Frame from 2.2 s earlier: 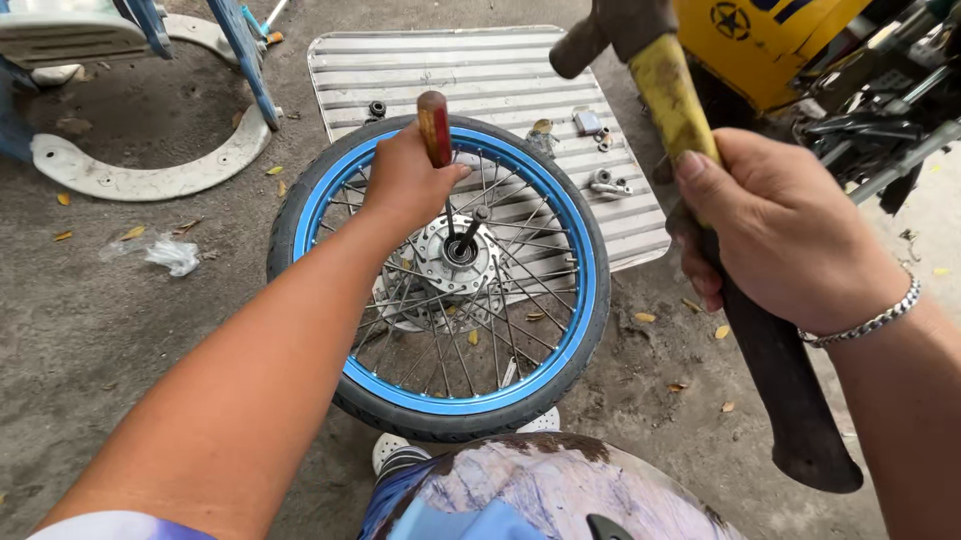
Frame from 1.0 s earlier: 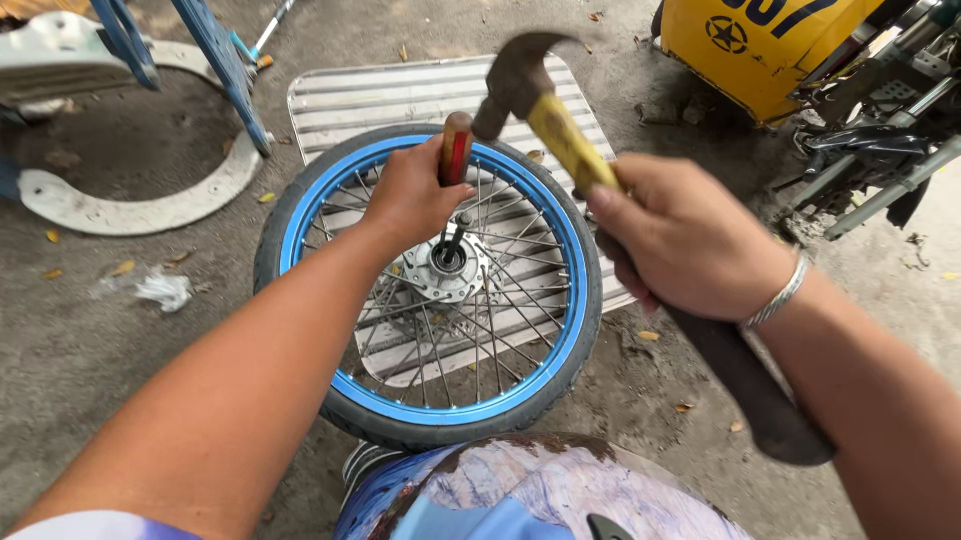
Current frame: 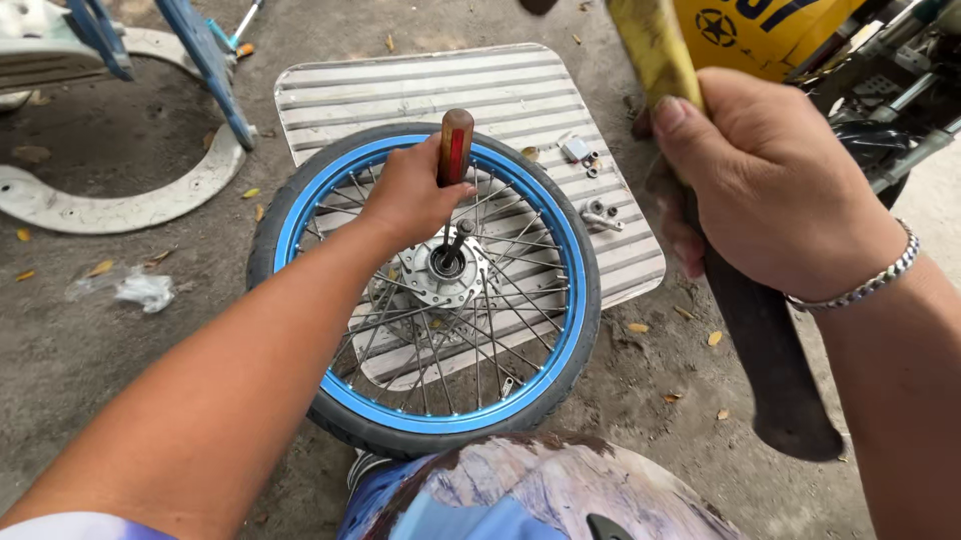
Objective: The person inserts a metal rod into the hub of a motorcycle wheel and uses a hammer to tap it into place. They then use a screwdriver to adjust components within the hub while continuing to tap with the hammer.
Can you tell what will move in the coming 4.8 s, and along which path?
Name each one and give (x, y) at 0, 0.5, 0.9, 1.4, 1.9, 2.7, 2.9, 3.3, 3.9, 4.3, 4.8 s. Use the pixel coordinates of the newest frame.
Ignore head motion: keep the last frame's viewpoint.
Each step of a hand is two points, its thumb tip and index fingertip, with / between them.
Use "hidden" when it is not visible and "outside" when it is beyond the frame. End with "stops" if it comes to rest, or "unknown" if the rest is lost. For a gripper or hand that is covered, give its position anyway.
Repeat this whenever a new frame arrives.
claw hammer with yellow and black handle: (679, 112) (637, 130) (722, 142) (736, 219) (719, 243) (652, 191) (817, 99) (733, 155) (672, 222) (823, 137) (715, 191)
red-handled screwdriver: (452, 179) (467, 184) (452, 153) (487, 179) (485, 188) (483, 198) (487, 194) (483, 193) (485, 202) stops
left hand: (475, 191)/(459, 162) (487, 205)/(473, 177) (483, 165)/(459, 138) (502, 200)/(494, 173) (495, 211)/(493, 176) (497, 215)/(496, 185) (497, 216)/(495, 188) (493, 211)/(492, 181) (498, 221)/(494, 187) (501, 228)/(499, 196) (497, 225)/(498, 197)
right hand: (669, 126)/(660, 170) (581, 128)/(598, 173) (716, 145)/(706, 194) (725, 221)/(716, 262) (707, 245)/(696, 274) (649, 157)/(657, 194) (743, 63)/(724, 116) (729, 182)/(715, 216) (668, 241)/(669, 272) (779, 152)/(751, 188) (654, 213)/(657, 239)

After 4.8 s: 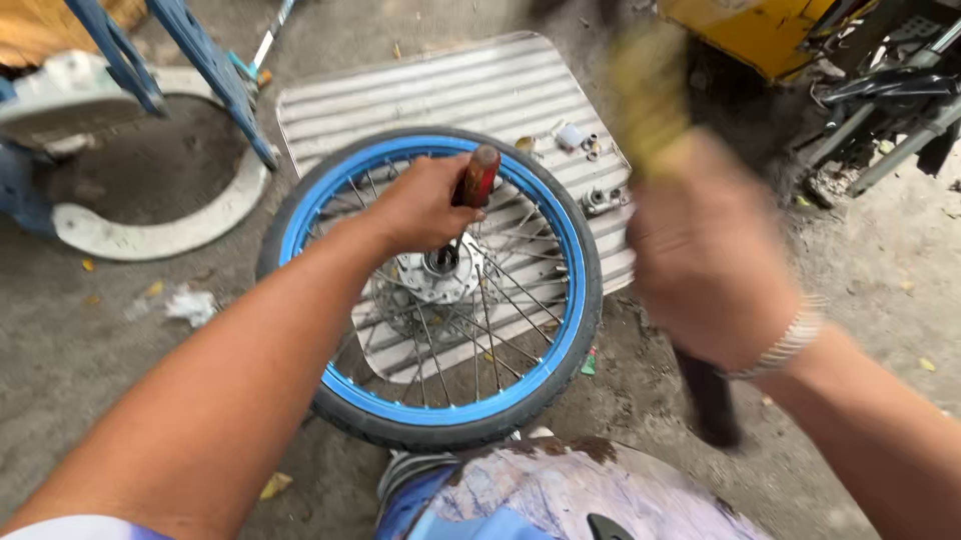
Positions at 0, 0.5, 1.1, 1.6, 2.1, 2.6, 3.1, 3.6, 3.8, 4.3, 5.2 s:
claw hammer with yellow and black handle: (661, 158) (695, 203) (711, 253) (673, 269) (658, 286) (645, 296) (610, 297) (564, 278) (524, 267) (607, 169) (604, 233)
red-handled screwdriver: (471, 201) (463, 200) (455, 200) (447, 209) (446, 209) (412, 202) (426, 218) (432, 230) (435, 223) (437, 219) (442, 217)
left hand: (481, 218)/(480, 191) (482, 208)/(460, 175) (444, 225)/(449, 208) (440, 227)/(451, 218) (448, 234)/(444, 217) (434, 221)/(413, 204) (454, 233)/(429, 220) (461, 247)/(434, 220) (464, 244)/(438, 221) (456, 238)/(439, 213) (465, 233)/(445, 204)
right hand: (601, 187)/(612, 213) (686, 217)/(680, 247) (689, 251)/(679, 285) (651, 266)/(647, 301) (633, 280)/(644, 324) (622, 297)/(634, 338) (591, 300)/(594, 333) (540, 286)/(552, 313) (517, 280)/(539, 294) (538, 166)/(538, 208) (595, 257)/(600, 290)

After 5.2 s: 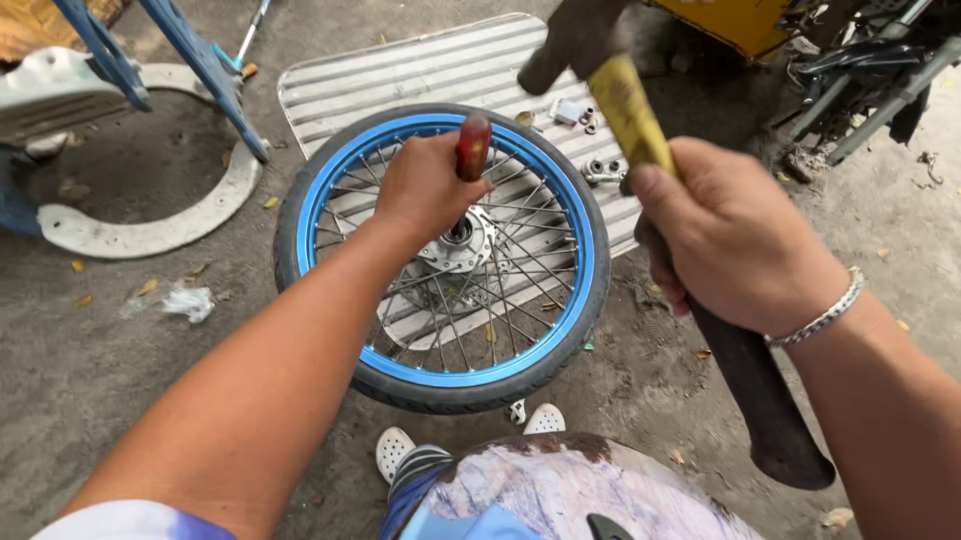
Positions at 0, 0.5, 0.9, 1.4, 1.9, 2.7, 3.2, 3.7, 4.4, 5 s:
claw hammer with yellow and black handle: (655, 165) (627, 187) (640, 156) (602, 170) (651, 120) (610, 181) (590, 196) (664, 187) (554, 160) (645, 67)
red-handled screwdriver: (468, 177) (476, 178) (477, 175) (481, 177) (474, 169) (468, 188) (472, 190) (447, 173) (451, 180) (448, 166)
left hand: (492, 192)/(471, 164) (499, 191)/(475, 170) (499, 187)/(476, 169) (499, 186)/(481, 168) (496, 185)/(476, 161) (488, 205)/(467, 178) (488, 207)/(470, 181) (463, 193)/(448, 163) (459, 198)/(453, 170) (458, 183)/(447, 156)
right hand: (648, 188)/(649, 222) (612, 198)/(617, 229) (634, 185)/(640, 218) (579, 148)/(602, 184) (642, 152)/(652, 185) (602, 205)/(606, 227) (567, 164)/(595, 187) (648, 199)/(659, 238) (528, 121)/(550, 152) (631, 108)/(634, 149)

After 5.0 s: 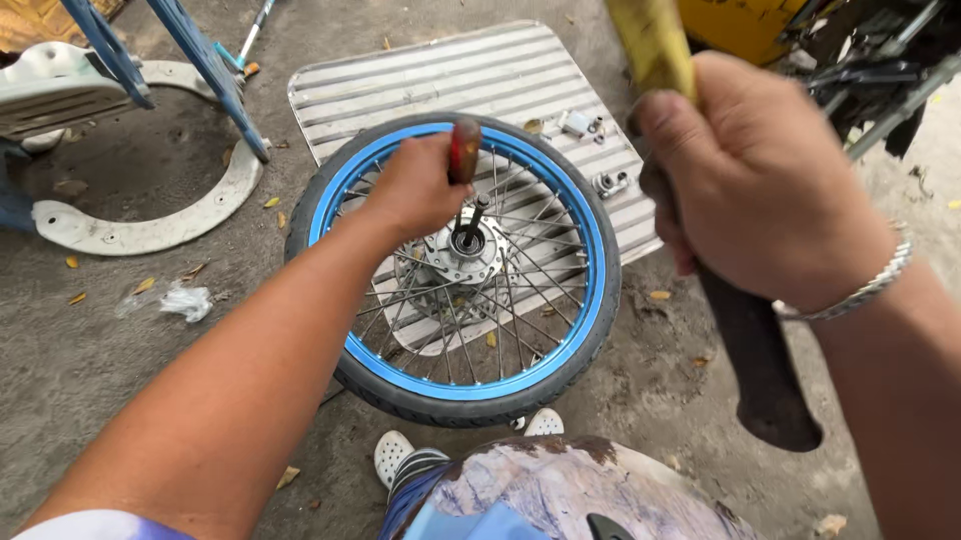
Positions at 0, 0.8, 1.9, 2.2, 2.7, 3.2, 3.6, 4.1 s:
claw hammer with yellow and black handle: (670, 93) (620, 162) (688, 162) (692, 174) (758, 92) (664, 114) (700, 121) (654, 162)
red-handled screwdriver: (461, 179) (469, 181) (473, 171) (475, 169) (479, 177) (484, 182) stops
left hand: (471, 195)/(460, 168) (466, 194)/(473, 177) (484, 189)/(477, 164) (490, 186)/(478, 163) (495, 193)/(483, 167) (501, 198)/(487, 171) (503, 201)/(487, 174) (501, 205)/(492, 177)
right hand: (655, 132)/(656, 171) (598, 168)/(612, 207) (671, 167)/(674, 213) (678, 180)/(682, 224) (728, 40)/(708, 110) (593, 93)/(610, 118) (697, 145)/(694, 184) (636, 167)/(642, 207)

